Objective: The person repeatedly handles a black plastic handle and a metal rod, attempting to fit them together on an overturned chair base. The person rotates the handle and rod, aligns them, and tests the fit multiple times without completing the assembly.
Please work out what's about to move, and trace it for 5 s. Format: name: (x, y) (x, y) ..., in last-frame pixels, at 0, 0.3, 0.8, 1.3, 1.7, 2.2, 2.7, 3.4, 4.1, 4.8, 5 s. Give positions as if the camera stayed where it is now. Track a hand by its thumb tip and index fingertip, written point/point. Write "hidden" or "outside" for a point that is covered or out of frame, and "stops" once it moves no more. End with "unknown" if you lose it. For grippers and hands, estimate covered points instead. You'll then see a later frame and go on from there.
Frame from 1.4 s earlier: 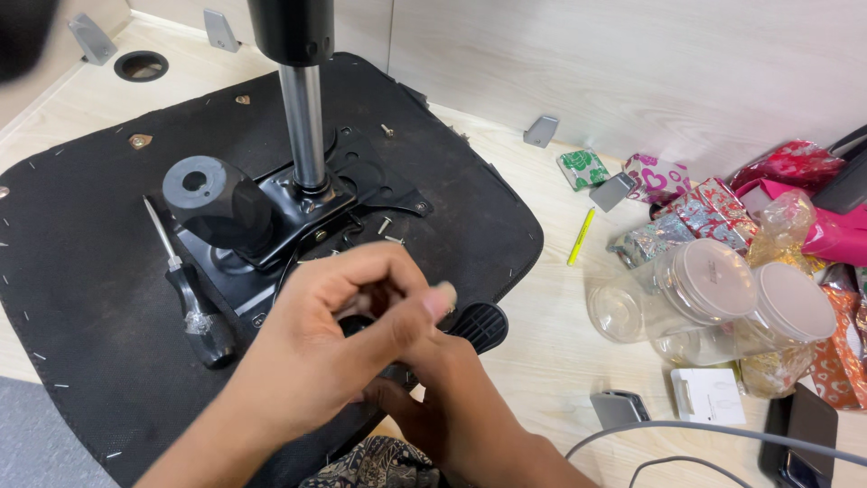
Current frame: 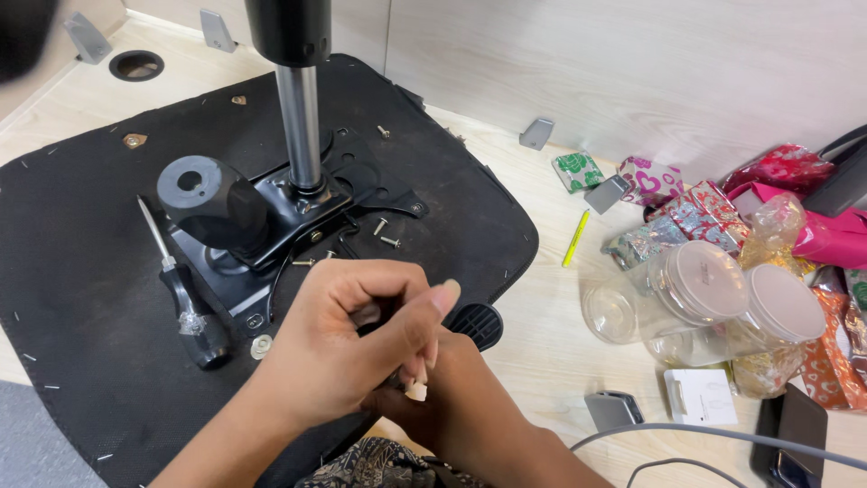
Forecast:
black-handled screwdriver with ribbed grip: (368, 325) (359, 323) (354, 313) (352, 304) (376, 326) (496, 253) (525, 172) (511, 208) (511, 220) (522, 270) (523, 295)
overturned black chair seat with metal post: (260, 244) (260, 244) (260, 244) (260, 244) (260, 244) (260, 244) (266, 223) (261, 227) (264, 222) (254, 227) (251, 230)
left hand: (450, 296)/(428, 349) (416, 272)/(410, 300) (424, 260)/(396, 315) (429, 277)/(388, 320) (466, 340)/(392, 368) (260, 272)/(261, 264) (171, 347)/(74, 340) (162, 343)/(56, 345) (122, 340)/(5, 343) (108, 327)/(3, 309) (93, 319)/outside
right hand: (370, 405)/(389, 371) (371, 386)/(370, 339) (360, 382)/(371, 346) (358, 376)/(368, 339) (373, 376)/(395, 353) (435, 293)/(439, 269) (496, 182)/(518, 193) (489, 215)/(504, 216) (489, 225)/(504, 242) (497, 271)/(519, 275) (497, 295)/(522, 299)

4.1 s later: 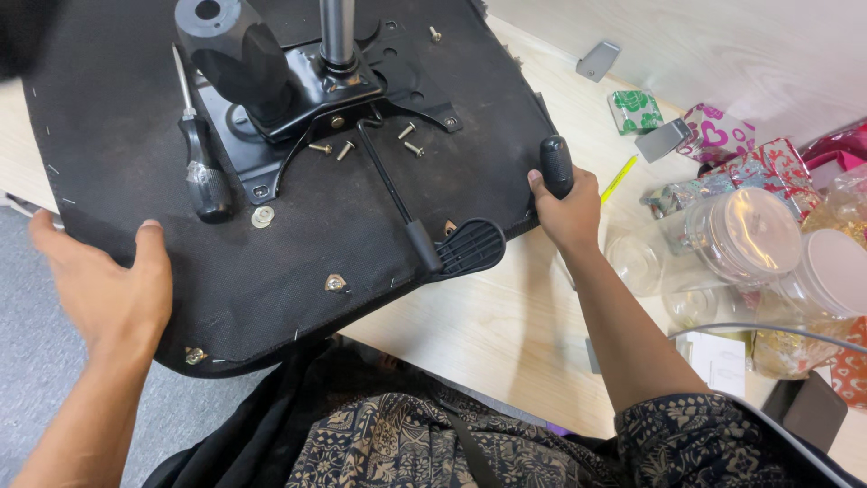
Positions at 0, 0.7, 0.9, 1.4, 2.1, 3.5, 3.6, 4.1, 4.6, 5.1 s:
black-handled screwdriver with ribbed grip: (557, 172) (559, 228) (555, 253) (538, 303) (550, 270) (498, 237) (502, 226) (549, 176) (551, 151) (498, 140)
overturned black chair seat with metal post: (298, 133) (290, 138) (287, 140) (314, 133) (304, 118) (347, 110) stops
small silver screw: (413, 149) (413, 149) (413, 149) (413, 149) (413, 149) (413, 149) (413, 149) (413, 149) (365, 203) (317, 257)
left hand: (148, 237)/(35, 222) (134, 222)/(32, 188) (120, 212)/(17, 172) (142, 154)/(53, 90) (148, 171)/(49, 130) (190, 170)/(104, 149) (189, 166)/(112, 128) (380, 209)/(372, 166) (374, 191)/(364, 189) (327, 247)/(323, 255)
right hand: (532, 175)/(544, 195) (532, 224)/(554, 232) (528, 249)/(553, 257) (515, 296)/(549, 286) (527, 284)/(536, 296) (505, 254)/(515, 209) (503, 241)/(508, 204) (502, 172)/(516, 185) (517, 131)/(514, 142) (462, 123)/(458, 133)

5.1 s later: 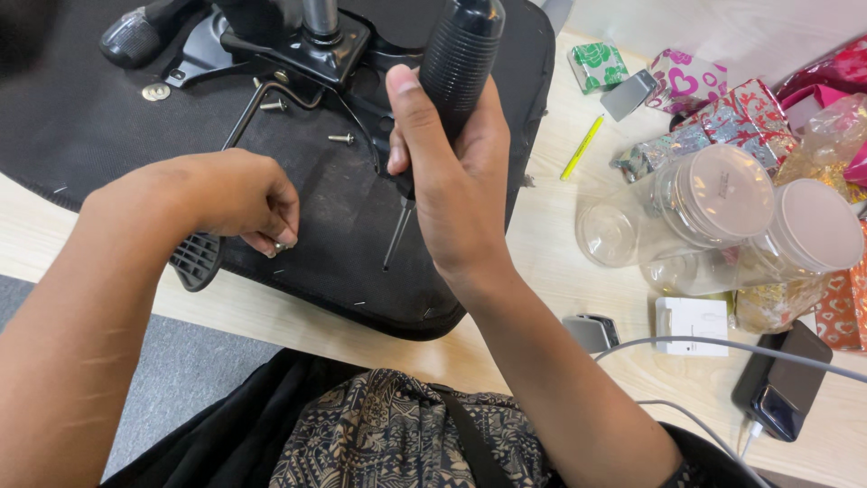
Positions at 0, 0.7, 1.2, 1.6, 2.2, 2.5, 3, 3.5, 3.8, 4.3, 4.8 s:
black-handled screwdriver with ribbed grip: (447, 95) (432, 113) (434, 105) (424, 105) (406, 116) (390, 138) (353, 107) (287, 104) (282, 111) (263, 119) (274, 123)
left hand: (288, 236)/(286, 245) (270, 257)/(271, 247) (284, 259)/(279, 245) (281, 252)/(277, 250) (290, 258)/(283, 244) (271, 208)/(248, 192) (298, 309)/(282, 280) (286, 257)/(271, 256) (285, 258)/(273, 254) (284, 260)/(276, 249) (282, 261)/(279, 248)
right hand: (403, 78)/(403, 91) (385, 103)/(390, 119) (382, 99)/(384, 111) (372, 104)/(377, 113) (352, 119)/(367, 128) (334, 150)/(358, 139) (330, 150)/(355, 102) (259, 155)/(286, 99) (255, 164)/(282, 108) (247, 178)/(268, 115) (256, 179)/(278, 120)

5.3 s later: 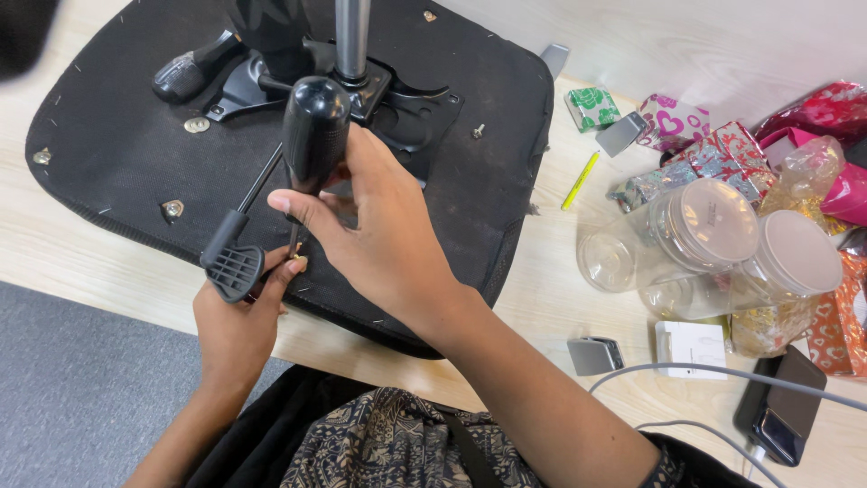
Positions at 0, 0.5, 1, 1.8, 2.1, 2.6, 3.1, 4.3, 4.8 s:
black-handled screwdriver with ribbed grip: (312, 149) (293, 159) (284, 154) (261, 164) (266, 158) (222, 181) (231, 180) (241, 154) (246, 151)
left hand: (299, 265)/(295, 250) (304, 269)/(288, 252) (298, 264)/(290, 249) (293, 267)/(292, 251) (298, 268)/(285, 256) (293, 275)/(286, 275) (285, 269)/(283, 277) (257, 186)/(203, 112) (268, 174)/(240, 118)
right hand: (275, 195)/(303, 151) (249, 213)/(298, 170) (268, 206)/(288, 159) (237, 228)/(265, 185) (229, 229)/(269, 202) (242, 246)/(239, 195) (236, 247)/(239, 191) (252, 231)/(256, 176) (258, 231)/(259, 184)

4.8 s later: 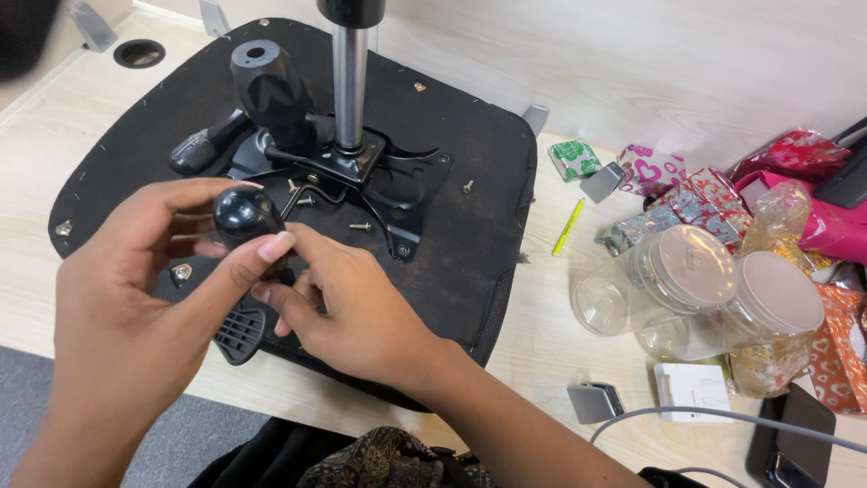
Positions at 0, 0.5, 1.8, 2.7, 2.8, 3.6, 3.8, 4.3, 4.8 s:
black-handled screwdriver with ribbed grip: (251, 225) (232, 229) (226, 255) (214, 272) (216, 276) (213, 258) (214, 256) (208, 256) (193, 265)
left hand: (269, 245)/(246, 198) (264, 239)/(230, 177) (218, 230)/(217, 169) (170, 199)/(180, 190) (159, 177)/(174, 188) (175, 145)/(217, 176) (147, 158)/(198, 176) (113, 144)/(166, 182) (140, 144)/(195, 180)
right hand: (259, 295)/(262, 252) (247, 301)/(268, 253) (231, 322)/(238, 269) (213, 328)/(244, 272) (216, 332)/(237, 272) (228, 311)/(245, 264) (224, 322)/(259, 272) (220, 317)/(247, 276) (212, 322)/(245, 276)

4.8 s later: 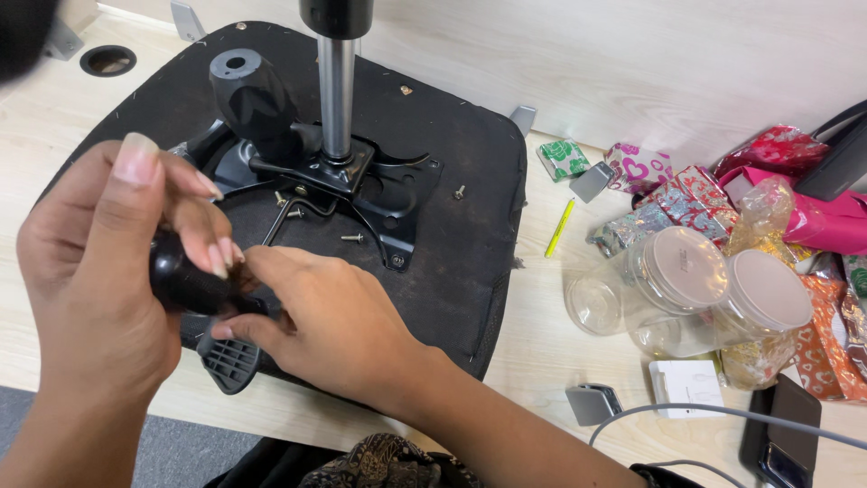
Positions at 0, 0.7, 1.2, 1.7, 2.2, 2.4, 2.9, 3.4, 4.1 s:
black-handled screwdriver with ribbed grip: (192, 279) (230, 260) (245, 277) (202, 243) (244, 257) (252, 268) (251, 273) (241, 266) (250, 276)
left hand: (136, 156)/(194, 191) (184, 153)/(236, 188) (212, 170)/(212, 182) (252, 169)/(204, 167) (236, 184)/(234, 181) (233, 164)/(225, 179) (221, 173)/(213, 181) (299, 223)/(308, 258) (243, 291)/(266, 232)
right hand: (213, 337)/(245, 287) (232, 324)/(253, 285) (243, 329)/(251, 258) (254, 316)/(254, 268) (259, 320)/(269, 282) (245, 320)/(262, 267) (249, 323)/(266, 277) (248, 342)/(278, 318) (258, 331)/(255, 267)

